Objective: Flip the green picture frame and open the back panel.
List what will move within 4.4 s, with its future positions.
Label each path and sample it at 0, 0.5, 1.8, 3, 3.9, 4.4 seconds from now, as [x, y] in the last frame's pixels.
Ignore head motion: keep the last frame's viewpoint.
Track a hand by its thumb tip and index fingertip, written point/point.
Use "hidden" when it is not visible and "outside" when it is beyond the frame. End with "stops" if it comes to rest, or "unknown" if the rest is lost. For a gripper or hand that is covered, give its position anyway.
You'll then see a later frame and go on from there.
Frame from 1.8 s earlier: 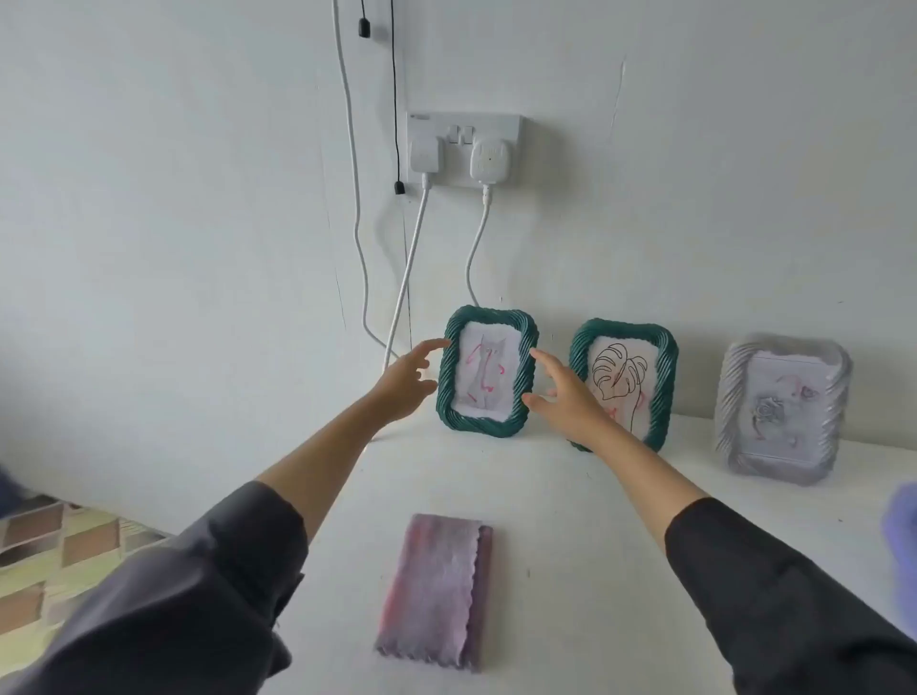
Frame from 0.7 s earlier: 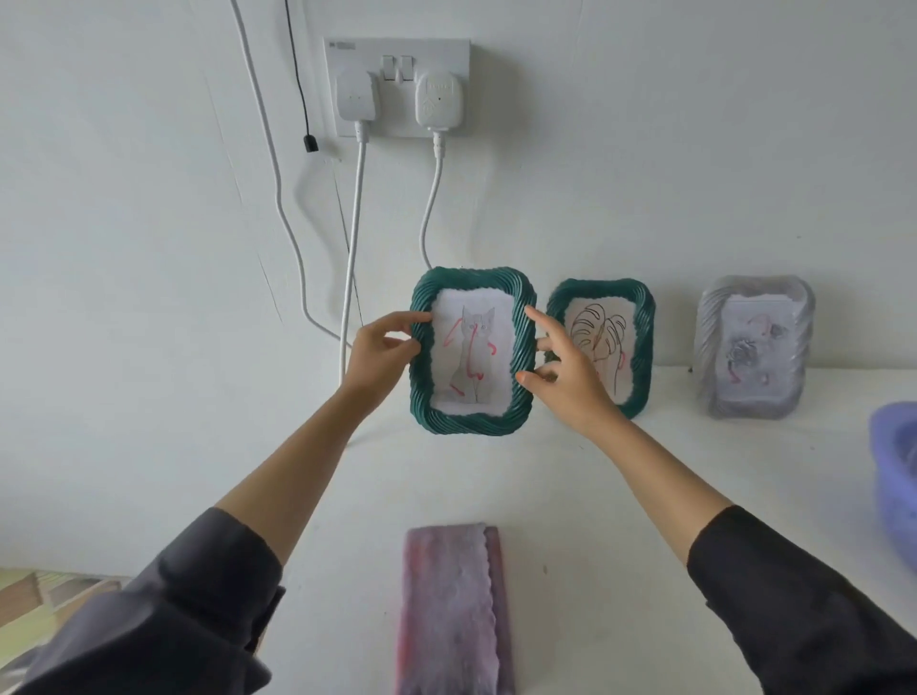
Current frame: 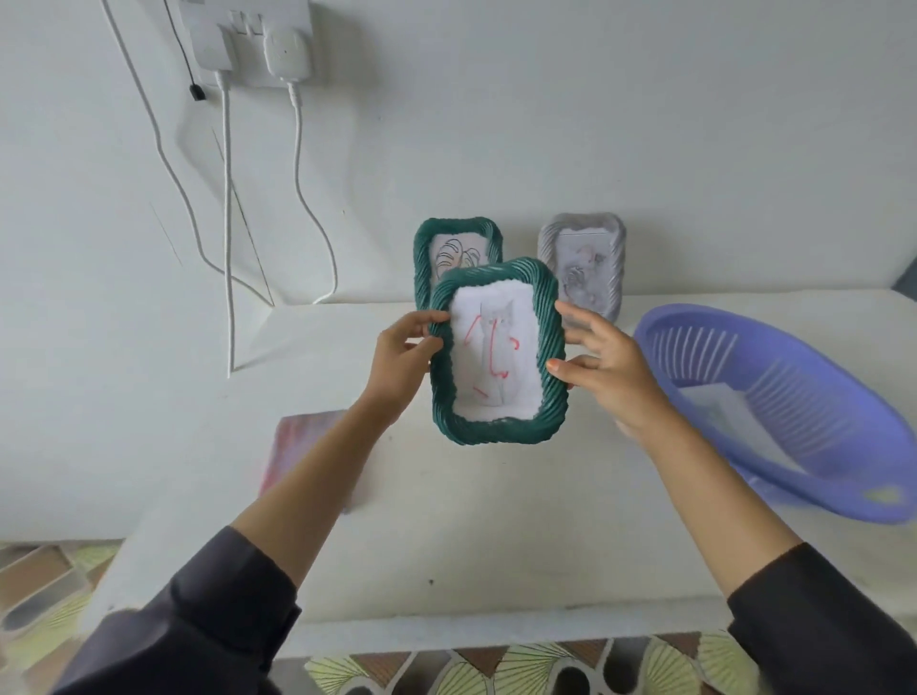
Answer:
green picture frame: [497, 351] [553, 409] [511, 453] [512, 458] [511, 448] [515, 451]
left hand: [431, 342]/[448, 319] [500, 318]/[507, 301] [453, 389]/[457, 383] [466, 387]/[470, 388] [455, 454]/[470, 452] [484, 519]/[476, 489]
right hand: [544, 363]/[552, 301] [526, 371]/[523, 344] [546, 390]/[534, 385] [535, 391]/[530, 394] [574, 477]/[558, 469] [557, 531]/[557, 494]

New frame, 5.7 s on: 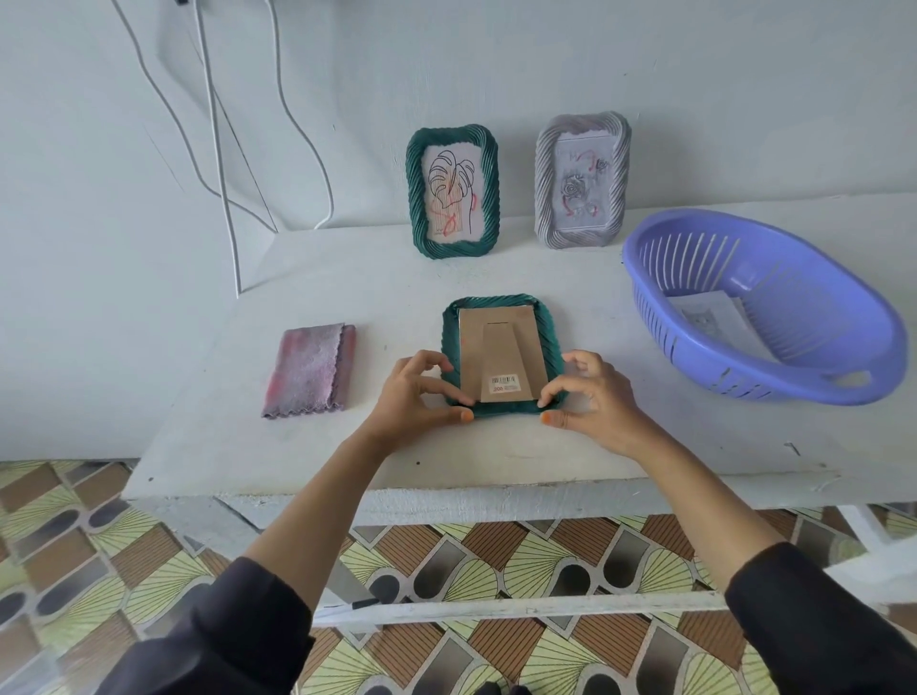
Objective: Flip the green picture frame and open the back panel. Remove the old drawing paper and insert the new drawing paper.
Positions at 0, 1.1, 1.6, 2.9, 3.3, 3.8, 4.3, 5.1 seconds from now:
brown cardboard back panel: [502, 354] [502, 355] [502, 349] [411, 327] [402, 346] stops
old drawing paper with faint sketch: hidden hidden hidden [500, 355] [500, 355] [500, 355] [500, 355] [502, 336]
left hand: [471, 415]/[475, 395] [463, 346]/[467, 342] [474, 339]/[462, 327] [381, 325]/[384, 302] [373, 338]/[378, 326] [391, 335]/[404, 324] [464, 342]/[446, 327] [464, 322]/[459, 324]
right hand: [538, 421]/[539, 406] [543, 352]/[538, 337] [543, 352]/[540, 336] [539, 355]/[535, 338] [538, 355]/[534, 338] [538, 356]/[534, 338] [539, 355]/[534, 336] [593, 312]/[588, 276]

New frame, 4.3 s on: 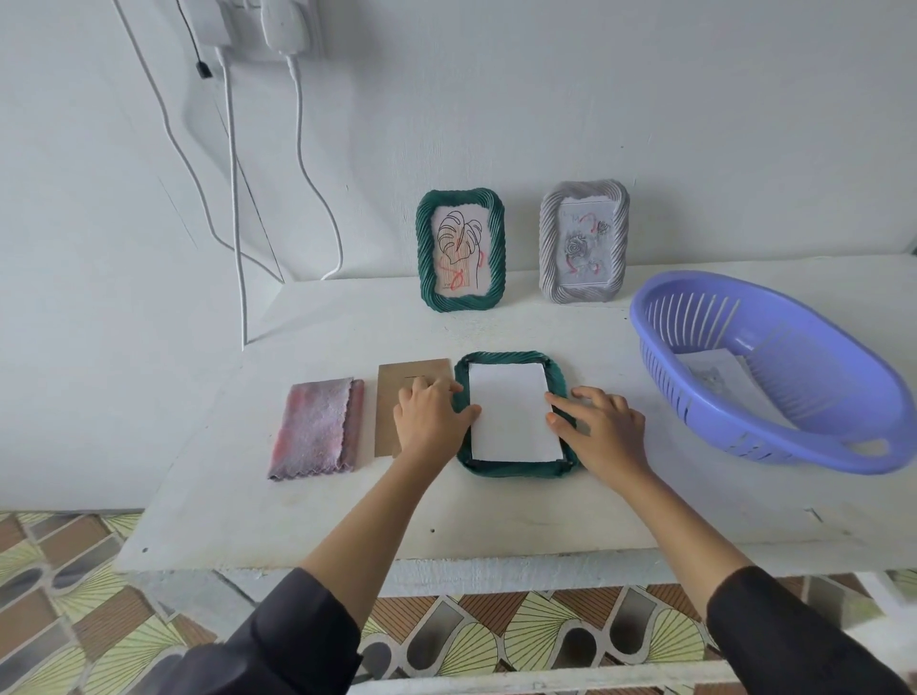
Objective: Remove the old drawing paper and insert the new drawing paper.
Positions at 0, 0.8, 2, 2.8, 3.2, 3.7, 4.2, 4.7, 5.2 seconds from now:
old drawing paper with faint sketch: [513, 413] [514, 394] [647, 412] stops
new drawing paper with grey cat: [728, 385] [728, 385] [728, 385] [747, 389] [733, 351] [557, 368] [513, 409] [520, 406] [523, 403]
left hand: [476, 400]/[457, 383] [476, 380]/[470, 381] [631, 330]/[600, 329] [671, 330]/[655, 314] [678, 277]/[683, 307] [503, 350]/[501, 355] [479, 402]/[475, 403] [487, 417]/[473, 390] [407, 387]/[395, 376]
right hand: [551, 413]/[545, 393] [608, 373]/[602, 338] [693, 353]/[693, 327] [804, 382]/[788, 382] [715, 292]/[712, 310] [571, 362]/[582, 333] [533, 399]/[543, 381] [538, 403]/[541, 383] [542, 405]/[540, 382]

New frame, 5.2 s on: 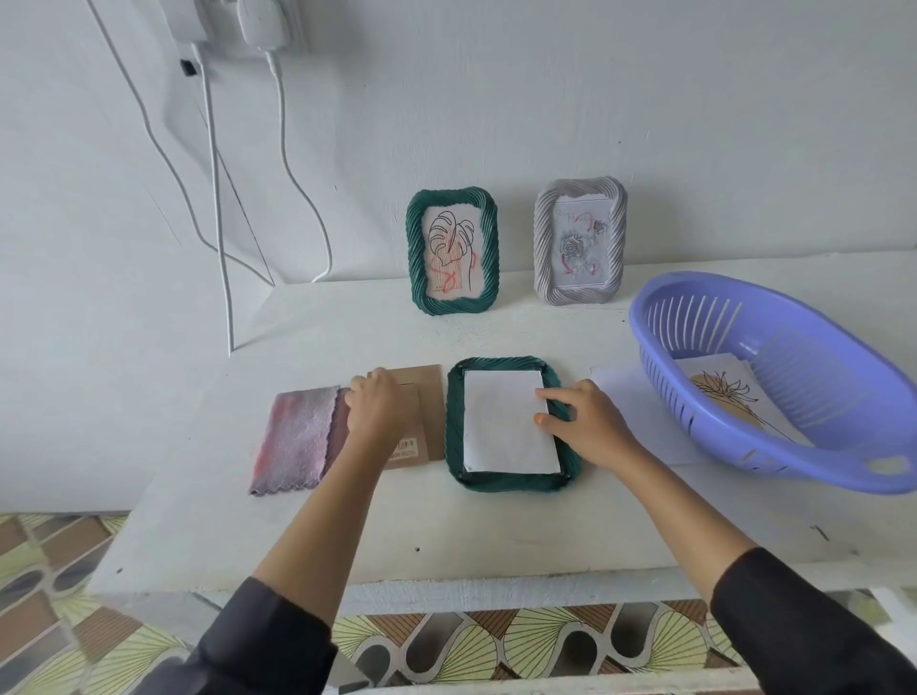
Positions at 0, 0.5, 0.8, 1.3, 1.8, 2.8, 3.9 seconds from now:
brown cardboard back panel: [408, 414] [407, 415] [408, 415] [411, 362] [507, 409] [512, 417] [509, 422]
new drawing paper with grey cat: [509, 420] [513, 421] [513, 421] [515, 441] [515, 441] [515, 441] hidden
left hand: [395, 396]/[384, 383] [416, 410]/[381, 393] [414, 413]/[371, 386] [406, 350]/[372, 315] [506, 395]/[470, 374] [507, 395]/[477, 397] [458, 418]/[452, 424]
right hand: [535, 414]/[534, 390] [537, 415]/[532, 390] [537, 414]/[532, 389] [539, 397]/[538, 370] [545, 408]/[536, 392] [552, 411]/[543, 393] [561, 424]/[570, 434]

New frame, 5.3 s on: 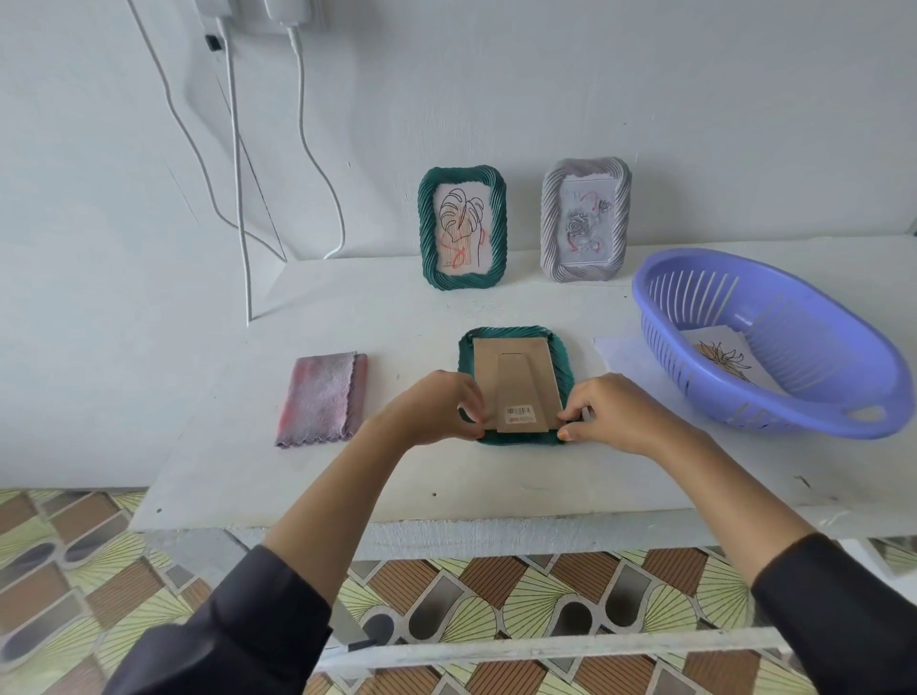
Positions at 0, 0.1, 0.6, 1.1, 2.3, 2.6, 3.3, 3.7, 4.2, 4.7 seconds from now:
left hand: [483, 429]/[483, 421] [482, 427]/[483, 424] [482, 423]/[481, 416] [481, 422]/[482, 415] [479, 334]/[481, 333] [479, 334]/[482, 333] [473, 335]/[472, 330] [472, 370]/[475, 371] [473, 396]/[471, 402] [471, 391]/[476, 392]
right hand: [556, 434]/[558, 417] [555, 431]/[559, 418] [555, 418]/[573, 426] [559, 420]/[564, 427] [545, 335]/[545, 327] [546, 338]/[544, 331] [548, 338]/[540, 327] [559, 382]/[554, 368] [556, 397]/[570, 409] [568, 398]/[573, 395]

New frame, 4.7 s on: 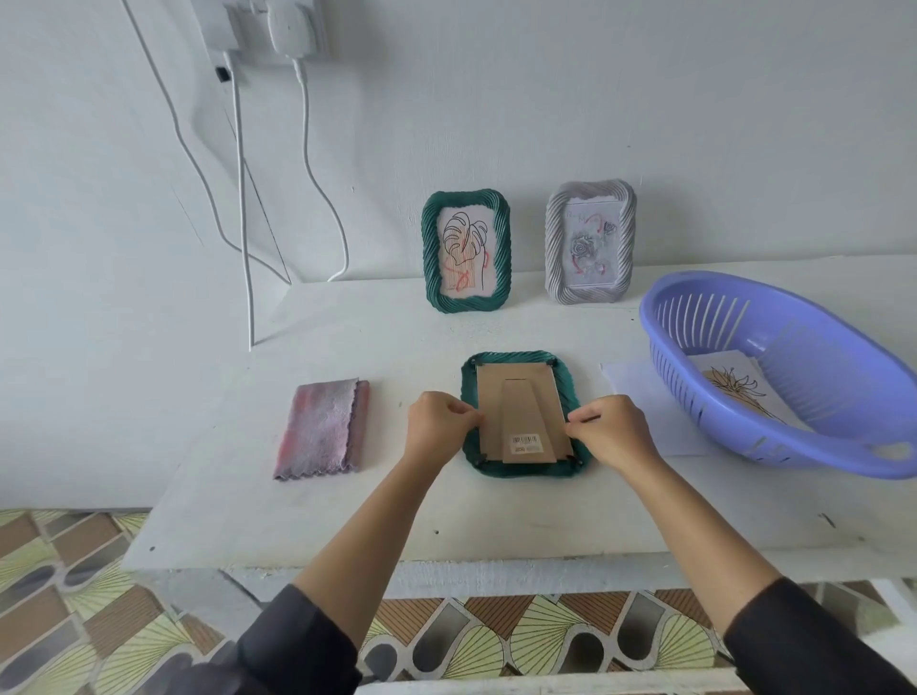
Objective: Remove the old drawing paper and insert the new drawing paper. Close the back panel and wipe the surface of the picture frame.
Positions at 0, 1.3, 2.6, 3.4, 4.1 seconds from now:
green picture frame: [523, 413] [469, 403] [478, 418] [472, 416] [482, 418]
folded pink-grey cloth: [322, 428] [322, 428] [320, 427] [395, 365] [513, 320]
left hand: [475, 421]/[480, 423] [428, 376]/[425, 350] [382, 409]/[337, 386] [393, 326]/[398, 299] [433, 385]/[432, 362]
right hand: [575, 429]/[581, 424] [522, 392]/[522, 366] [523, 405]/[527, 377] [467, 339]/[485, 334] [520, 337]/[511, 296]

